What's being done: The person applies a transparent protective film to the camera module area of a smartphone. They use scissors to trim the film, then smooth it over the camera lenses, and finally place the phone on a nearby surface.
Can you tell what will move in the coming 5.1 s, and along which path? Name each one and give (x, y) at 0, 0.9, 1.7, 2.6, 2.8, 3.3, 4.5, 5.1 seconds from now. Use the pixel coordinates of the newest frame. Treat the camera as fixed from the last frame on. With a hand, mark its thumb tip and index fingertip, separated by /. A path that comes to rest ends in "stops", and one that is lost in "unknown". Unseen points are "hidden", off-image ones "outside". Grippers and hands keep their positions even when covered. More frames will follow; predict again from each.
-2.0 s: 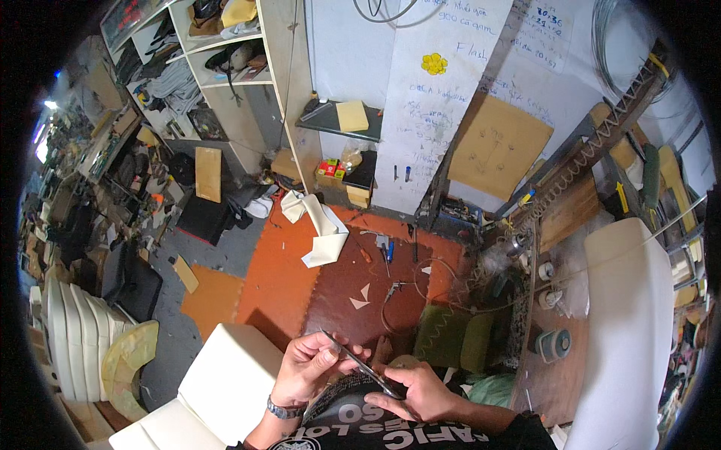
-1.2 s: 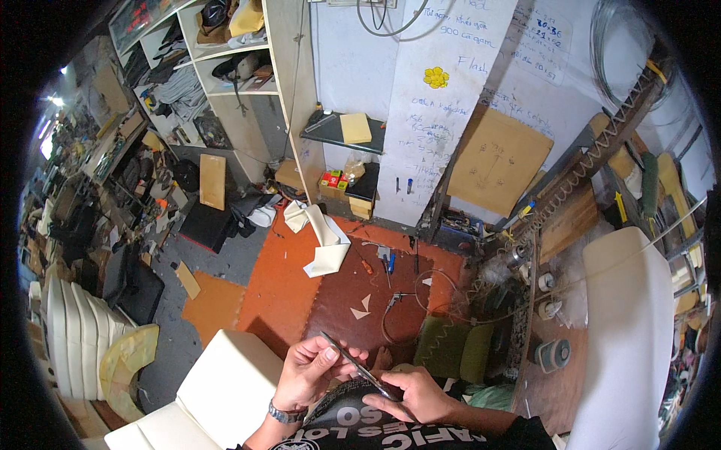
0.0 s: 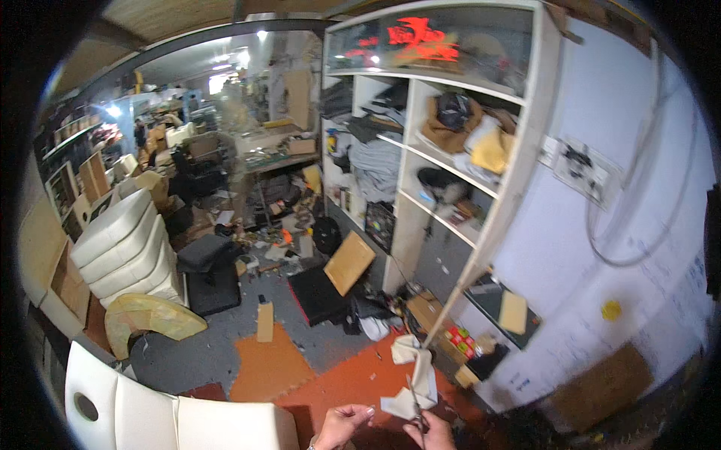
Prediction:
black-handled metal scissors: (419, 414) hidden (475, 281) (445, 210) (446, 212) (463, 199) (467, 201) (459, 219)
small transparent protective film: (372, 412) hidden hidden (443, 205) (445, 207) (449, 224) (454, 226) (460, 227)
left hand: (368, 409)/(371, 411) (443, 215)/(442, 215) (461, 217)/(463, 222) (439, 202)/(443, 207) (440, 204)/(442, 205) (444, 224)/(451, 219) (450, 221)/(449, 231) (459, 224)/(459, 231)
right hand: (409, 427)/(412, 415) (447, 403)/(454, 407) (459, 297)/(469, 303) (429, 236)/(436, 242) (430, 239)/(438, 245) (447, 227)/(461, 223) (449, 231)/(467, 220) (442, 243)/(451, 251)

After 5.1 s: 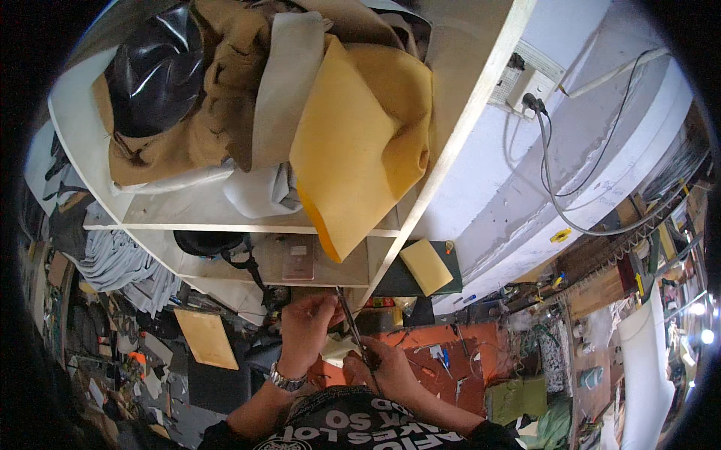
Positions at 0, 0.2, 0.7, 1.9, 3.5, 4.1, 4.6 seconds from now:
black-handled metal scissors: (356, 334) (359, 328) (358, 321) (363, 271) stops
silver smartphone in clear case: hidden hidden hidden hidden (409, 330) (424, 372) (429, 373)
small transparent protective film: (337, 299) (336, 293) (338, 286) hidden hidden (420, 360) (432, 351)
left hand: (332, 299)/(339, 304) (334, 294)/(339, 301) (336, 289)/(337, 291) (323, 368)/(317, 366) (395, 337)/(393, 332) (411, 365)/(407, 365) (420, 367)/(410, 333)
right hand: (346, 362)/(356, 343) (350, 355)/(361, 340) (351, 345)/(359, 336) (330, 311)/(335, 297) (408, 357)/(427, 322) (431, 367)/(436, 354) (446, 356)/(450, 346)

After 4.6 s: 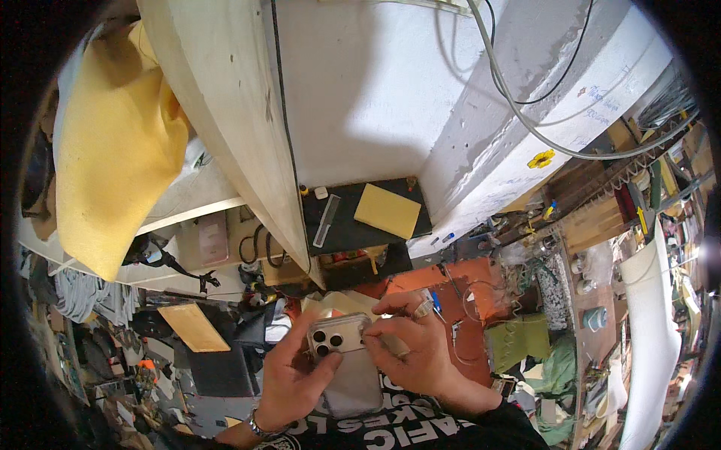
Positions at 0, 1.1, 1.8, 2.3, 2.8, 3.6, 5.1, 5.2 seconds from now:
silver smartphone in clear case: (347, 366) (352, 381) (334, 382) (331, 382) (333, 382) (343, 381) (450, 382) (449, 381)
small transparent protective film: (350, 336) (359, 351) (337, 353) (332, 352) (334, 352) (342, 345) (475, 357) (473, 357)
left hand: (338, 358)/(322, 314) (343, 376)/(325, 317) (334, 356)/(322, 330) (334, 348)/(322, 333) (321, 350)/(320, 332) (331, 348)/(331, 328) (472, 350)/(475, 332) (470, 350)/(472, 332)
right hand: (372, 341)/(371, 331) (377, 346)/(376, 318) (352, 359)/(345, 330) (347, 358)/(340, 329) (351, 358)/(343, 330) (354, 338)/(355, 324) (488, 356)/(485, 340) (490, 356)/(483, 338)

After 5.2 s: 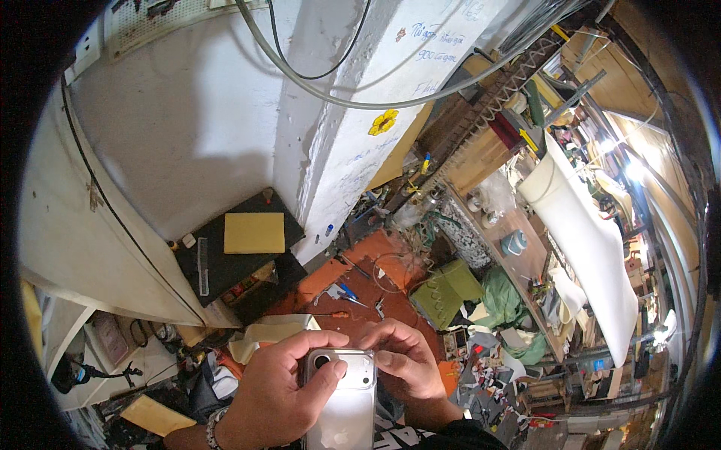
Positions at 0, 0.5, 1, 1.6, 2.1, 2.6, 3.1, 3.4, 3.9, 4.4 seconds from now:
silver smartphone in clear case: (340, 402) (341, 406) (340, 412) (324, 418) (312, 417) stops
small transparent protective film: (355, 369) (354, 375) (354, 378) (335, 386) (319, 382) (311, 380) (315, 379) (314, 379) (310, 380) (309, 382)
left hand: (341, 368)/(341, 346) (340, 376)/(338, 353) (339, 381)/(337, 358) (327, 376)/(312, 360) (314, 373)/(295, 352) (309, 371)/(288, 351) (315, 370)/(292, 353) (311, 371)/(290, 353) (304, 373)/(282, 352) (303, 375)/(279, 355)
right hand: (375, 360)/(361, 344) (367, 366)/(359, 350) (372, 363)/(355, 350) (356, 372)/(333, 357) (336, 371)/(315, 357) (329, 367)/(311, 358) (328, 367)/(312, 360) (326, 368)/(314, 361) (323, 372)/(308, 364) (322, 375)/(306, 366)

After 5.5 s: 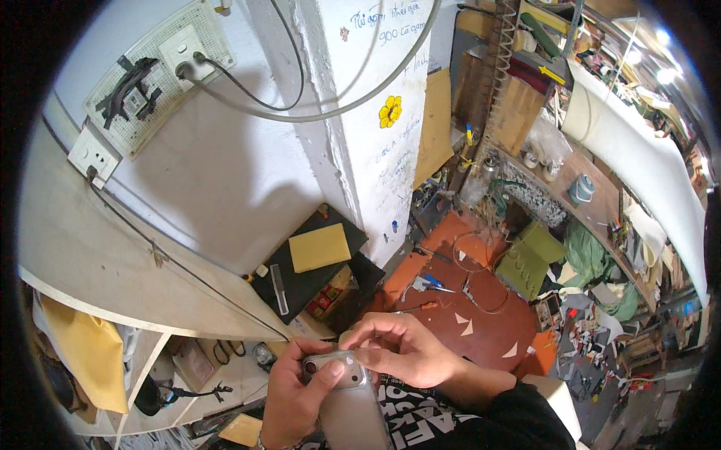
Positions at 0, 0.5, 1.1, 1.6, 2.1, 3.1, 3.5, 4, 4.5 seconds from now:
black-handled metal scissors: (226, 349) (226, 349) (226, 349) (226, 349) (226, 349) (226, 349) (226, 349) (226, 349) (224, 322)
silver smartphone in clear case: (348, 402) (362, 403) (375, 410) (375, 399) (368, 371) (314, 246) stops
small transparent protective film: (349, 368) (357, 371) (363, 376) (362, 365) (360, 331) (306, 370) (291, 380) (275, 437) (245, 437)
left hand: (338, 365)/(327, 347) (348, 377)/(342, 355) (348, 383)/(348, 360) (343, 367)/(346, 341) (332, 337)/(335, 317) (319, 259)/(318, 257) (285, 388)/(298, 382) (266, 444)/(272, 439) (245, 442)/(250, 439)
right hand: (355, 355)/(345, 350) (369, 363)/(363, 354) (386, 364)/(370, 358) (390, 362)/(372, 353) (372, 333)/(366, 319) (393, 296)/(392, 287) (298, 380)/(292, 373) (244, 399)/(241, 386) (238, 345)/(240, 323)

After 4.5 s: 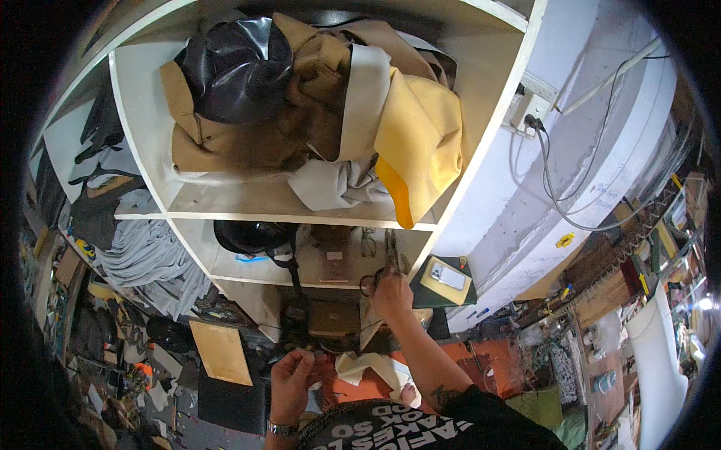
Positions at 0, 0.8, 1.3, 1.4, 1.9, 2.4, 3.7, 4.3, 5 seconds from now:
black-handled metal scissors: (390, 261) (389, 300) (375, 384) (374, 384) (369, 379) (357, 376) (343, 389) (345, 387) (351, 380)
small transparent protective film: (311, 353) (327, 350) (348, 341) (350, 341) (344, 341) (332, 341) (313, 363) (317, 364) (322, 356)
left hand: (308, 357)/(312, 358) (321, 351)/(324, 353) (338, 340)/(344, 339) (338, 340)/(345, 340) (334, 342)/(340, 342) (324, 342)/(329, 343) (303, 364)/(316, 359) (311, 371)/(322, 367) (317, 356)/(325, 357)
right hand: (372, 285)/(387, 273) (376, 323)/(386, 300) (369, 411)/(372, 373) (371, 414)/(375, 375) (369, 411)/(373, 372) (363, 411)/(366, 373) (362, 424)/(351, 391) (360, 425)/(349, 389) (351, 409)/(345, 378)

